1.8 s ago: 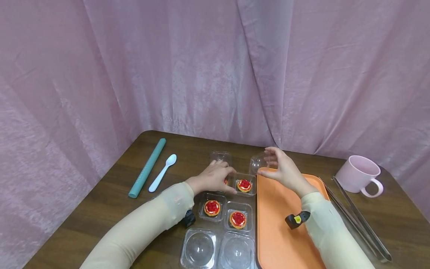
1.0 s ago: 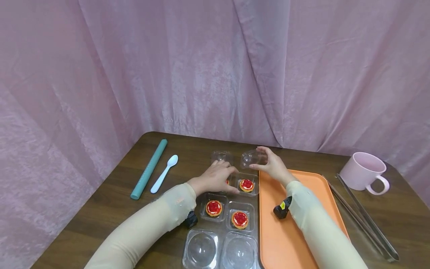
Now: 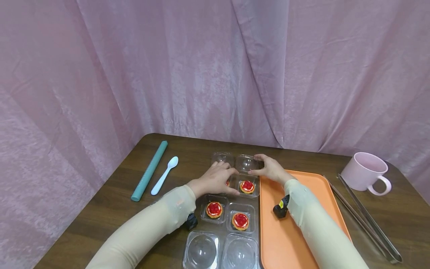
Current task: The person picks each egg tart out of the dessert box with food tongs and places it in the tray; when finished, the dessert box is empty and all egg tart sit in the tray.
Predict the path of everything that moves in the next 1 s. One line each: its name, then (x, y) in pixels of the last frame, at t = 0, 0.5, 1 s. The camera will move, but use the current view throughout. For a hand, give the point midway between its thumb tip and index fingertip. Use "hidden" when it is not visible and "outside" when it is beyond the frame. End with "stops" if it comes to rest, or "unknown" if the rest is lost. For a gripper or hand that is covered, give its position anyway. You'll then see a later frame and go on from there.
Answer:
left hand: (237, 184) (235, 182) (232, 173)
right hand: (249, 164) (251, 162) (257, 157)

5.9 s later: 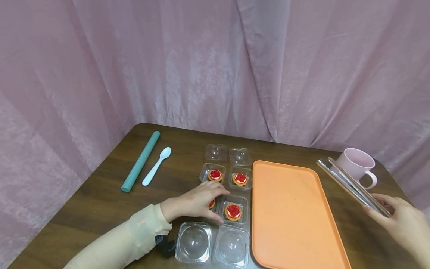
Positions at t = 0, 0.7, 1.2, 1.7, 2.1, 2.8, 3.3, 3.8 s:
metal food tongs: (355, 188) (338, 192) (308, 208) (292, 215) (273, 216) (267, 217) (267, 216) (278, 214)
egg tart with red topping: (233, 212) (233, 212) (233, 212) (233, 212) (233, 212) (233, 212) (233, 211) (239, 203)
right hand: (365, 201) (346, 205) (320, 216) (300, 220) (284, 220) (283, 221) (281, 221) (287, 218)

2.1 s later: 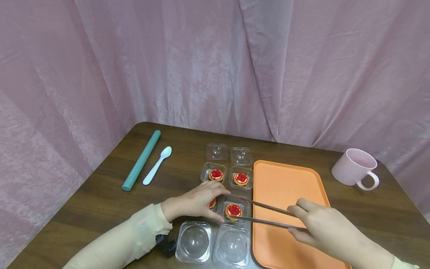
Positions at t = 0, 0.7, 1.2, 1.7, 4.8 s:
egg tart with red topping: (233, 211) (234, 212) (234, 211) (240, 203) (308, 228)

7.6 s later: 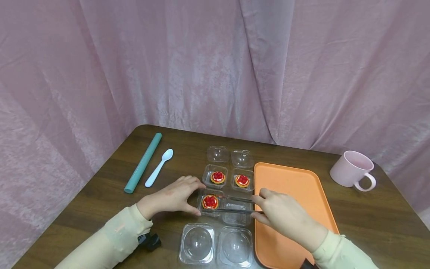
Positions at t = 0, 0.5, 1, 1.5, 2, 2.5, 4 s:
metal food tongs: (240, 205) (240, 205) (251, 201) (267, 201) (290, 206) (313, 218) (319, 243)
egg tart with red topping: (210, 203) (210, 201) (216, 193) (227, 189) (248, 189) (269, 197) (276, 223)
right hand: (248, 206) (249, 206) (260, 205) (278, 206) (300, 214) (323, 227) (327, 251)

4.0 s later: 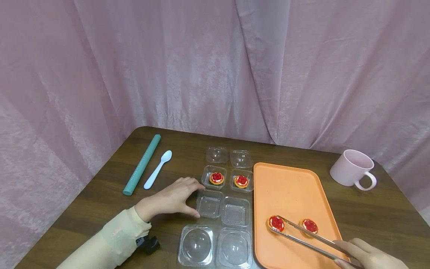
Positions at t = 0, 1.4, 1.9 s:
metal food tongs: (319, 244) (315, 212) (292, 194)
left hand: (200, 201) (217, 185) (227, 179)
right hand: (328, 252) (325, 220) (304, 201)

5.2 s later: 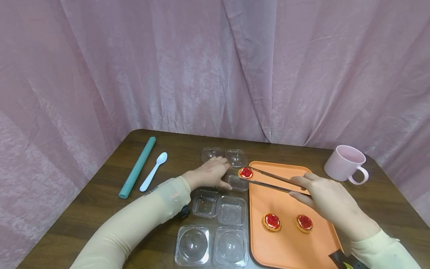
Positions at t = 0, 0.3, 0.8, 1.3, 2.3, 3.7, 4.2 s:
metal food tongs: (280, 184) (289, 186) (306, 194) (317, 207) (330, 220) (335, 218) (323, 207)
egg tart with red topping: (246, 173) (253, 174) (266, 180) (277, 191) (290, 201) stops
left hand: (229, 179) (229, 179) (229, 179) (229, 179) (229, 178) (219, 170) (207, 166)
right hand: (288, 188) (297, 191) (313, 200) (326, 214) (338, 228) (343, 227) (334, 215)

